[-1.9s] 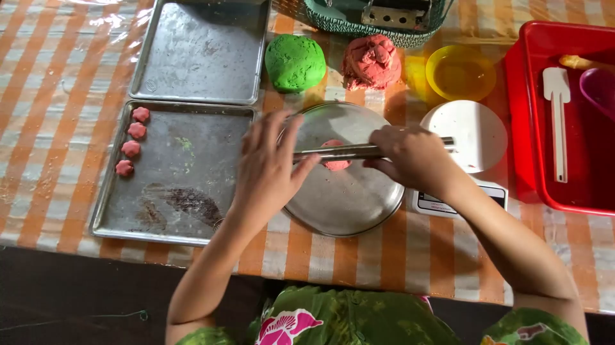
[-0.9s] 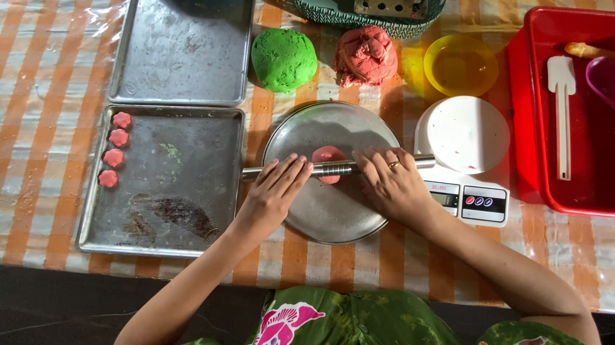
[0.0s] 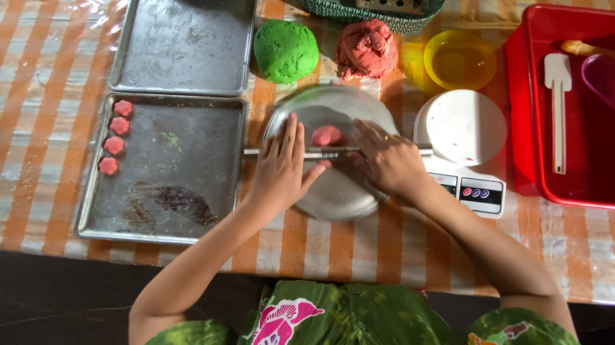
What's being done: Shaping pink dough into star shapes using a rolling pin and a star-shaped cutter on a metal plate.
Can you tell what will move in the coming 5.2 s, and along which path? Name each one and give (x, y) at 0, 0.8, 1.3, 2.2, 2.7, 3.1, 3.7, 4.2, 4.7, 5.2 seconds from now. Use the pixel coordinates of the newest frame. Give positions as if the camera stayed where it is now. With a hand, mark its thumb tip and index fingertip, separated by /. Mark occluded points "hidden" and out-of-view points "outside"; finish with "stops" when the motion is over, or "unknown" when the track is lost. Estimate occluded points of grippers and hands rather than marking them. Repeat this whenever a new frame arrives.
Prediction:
steel rolling pin: (338, 153) (336, 128) (333, 114) (335, 119) (336, 133) (338, 145) (339, 163) (342, 182) (344, 198) (385, 220)
flattened piece of pink dough: (328, 144) (330, 130) (330, 122) (329, 124) (330, 131) (329, 136) (330, 139) (331, 143) (332, 144) (328, 130)
left hand: (325, 167)/(301, 126) (315, 114)/(304, 113) (299, 94)/(300, 101) (309, 97)/(306, 94) (314, 121)/(305, 97) (316, 149)/(306, 114) (316, 184)/(310, 146) (314, 163)/(320, 130) (339, 139)/(329, 130) (329, 133)/(320, 123)
right hand: (350, 156)/(355, 137) (348, 117)/(351, 112) (347, 99)/(352, 95) (351, 98)/(354, 87) (348, 124)/(354, 111) (348, 151)/(355, 123) (376, 173)/(351, 145) (368, 188)/(363, 177) (368, 198)/(364, 189) (437, 214)/(396, 212)

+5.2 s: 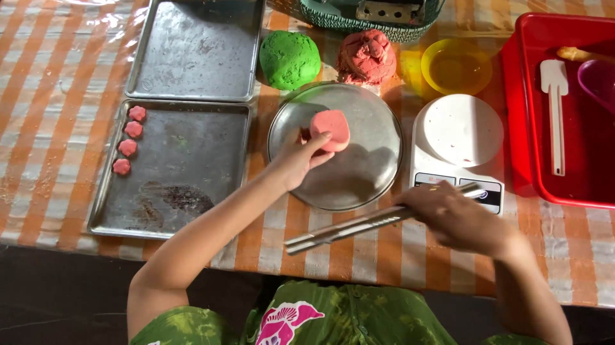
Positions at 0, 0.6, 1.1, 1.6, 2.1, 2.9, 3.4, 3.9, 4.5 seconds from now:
steel rolling pin: (384, 218) (385, 131) (346, 131) (338, 128) (340, 140) (341, 157) (340, 171) (340, 157) (339, 133)
flattened piece of pink dough: (330, 130) (334, 141) (334, 141) (334, 141) (334, 141) (334, 146) stops
left hand: (330, 132)/(323, 124) (309, 163)/(304, 149) (324, 162)/(325, 133) (312, 134)/(310, 121) (319, 211)/(310, 131) (305, 209)/(313, 153) (305, 208)/(312, 172) (337, 176)/(314, 131) (317, 112)/(322, 101)
right hand: (435, 211)/(396, 209) (417, 141)/(398, 128) (372, 140)/(364, 123) (365, 144)/(358, 122) (349, 203)/(357, 127) (358, 208)/(357, 156) (362, 209)/(364, 158) (347, 162)/(356, 131) (349, 115)/(357, 109)

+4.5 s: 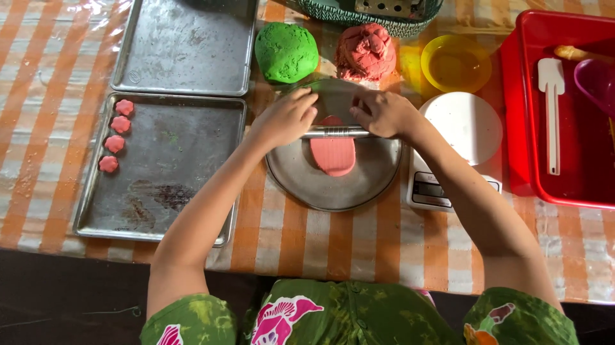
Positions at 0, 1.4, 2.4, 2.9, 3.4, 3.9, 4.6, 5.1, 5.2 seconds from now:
steel rolling pin: (336, 131) (339, 163) (334, 132) (333, 124) (335, 142) (336, 166) (337, 190) (334, 173) (333, 165)
flattened piece of pink dough: (332, 147) (332, 148) (332, 149) (331, 150) (332, 150) (331, 160) stops
left hand: (315, 109)/(319, 98) (324, 196)/(312, 149) (322, 102)/(308, 69) (304, 74)/(298, 49) (317, 138)/(307, 109) (324, 208)/(304, 145) (311, 220)/(304, 190) (328, 197)/(301, 148) (323, 174)/(304, 138)
right hand: (348, 113)/(355, 106) (355, 173)/(361, 139) (344, 107)/(347, 64) (344, 88)/(353, 40) (341, 136)/(347, 91) (347, 175)/(354, 135) (360, 224)/(359, 181) (345, 186)/(349, 143) (343, 169)/(344, 132)

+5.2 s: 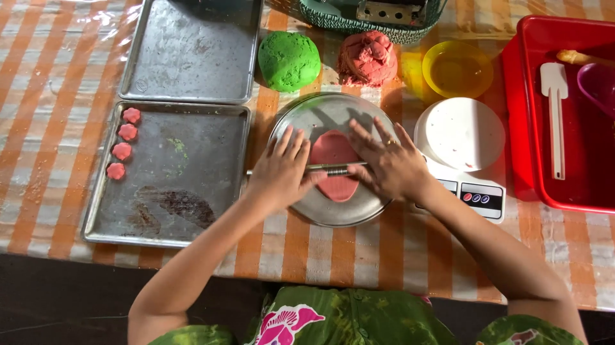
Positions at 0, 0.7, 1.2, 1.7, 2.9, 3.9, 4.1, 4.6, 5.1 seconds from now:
steel rolling pin: (336, 170) (336, 137) (335, 157) (339, 181) (337, 230) (337, 226) (336, 225) (335, 239) (355, 128)
flattened piece of pink dough: (334, 166) (335, 164) (334, 165) (335, 163) (337, 166) (350, 96) (337, 132) (339, 141) (331, 141)
left hand: (326, 178)/(307, 143) (306, 91)/(293, 106) (310, 138)/(307, 117) (312, 201)/(306, 163) (341, 143)/(338, 126) (346, 92)/(354, 74) (324, 167)/(328, 153) (353, 153)/(356, 120) (325, 124)/(329, 96)
right hand: (346, 174)/(347, 137) (351, 95)/(357, 58) (347, 146)/(353, 111) (369, 193)/(356, 162) (368, 222)/(359, 218) (360, 228)/(359, 213) (365, 222)/(359, 213) (366, 227)/(358, 222) (401, 165)/(402, 143)

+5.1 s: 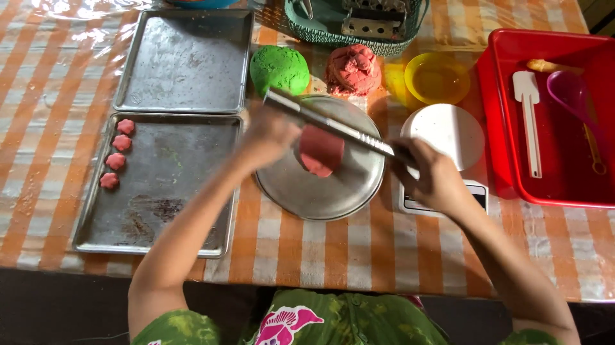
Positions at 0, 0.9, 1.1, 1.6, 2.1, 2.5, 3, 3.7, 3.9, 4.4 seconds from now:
steel rolling pin: (344, 132) (326, 136) (324, 141) (324, 148) (324, 157) (326, 168) (327, 164) (328, 125) (328, 120) (328, 130)
left hand: (316, 130)/(320, 104) (293, 208)/(304, 127) (290, 206)/(302, 139) (287, 215)/(298, 140) (290, 213)/(295, 150) (290, 212)/(294, 162) (322, 209)/(294, 153) (309, 88)/(301, 55) (299, 78)/(294, 48) (308, 107)/(310, 89)
right hand: (388, 166)/(388, 145) (344, 190)/(348, 122) (346, 201)/(348, 131) (355, 213)/(350, 145) (357, 210)/(359, 140) (357, 206)/(364, 164) (342, 193)/(355, 147) (350, 88)/(362, 45) (353, 70)/(369, 30) (350, 105)/(353, 69)

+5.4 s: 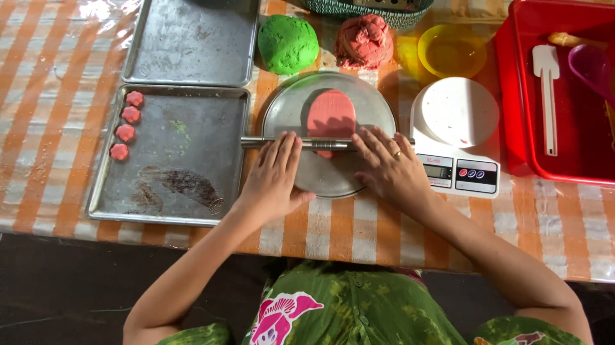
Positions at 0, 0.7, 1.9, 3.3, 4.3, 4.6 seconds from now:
steel rolling pin: (329, 144) (333, 165) (334, 178) (329, 108) stops
flattened piece of pink dough: (332, 123) (332, 124) (330, 129) (326, 117) (326, 140) (326, 140)
round metal plate: (329, 134) (329, 134) (329, 134) (329, 134) (329, 156) (328, 154)
left hand: (316, 200)/(298, 142) (335, 101)/(342, 85) (336, 103)/(332, 101) (293, 126)/(295, 109) (317, 107)/(301, 77) (309, 91)/(301, 62)
right hand: (355, 173)/(351, 136) (382, 177)/(365, 169) (375, 182)/(355, 172) (372, 110)/(371, 92) (349, 102)/(354, 65) (350, 97)/(350, 61)

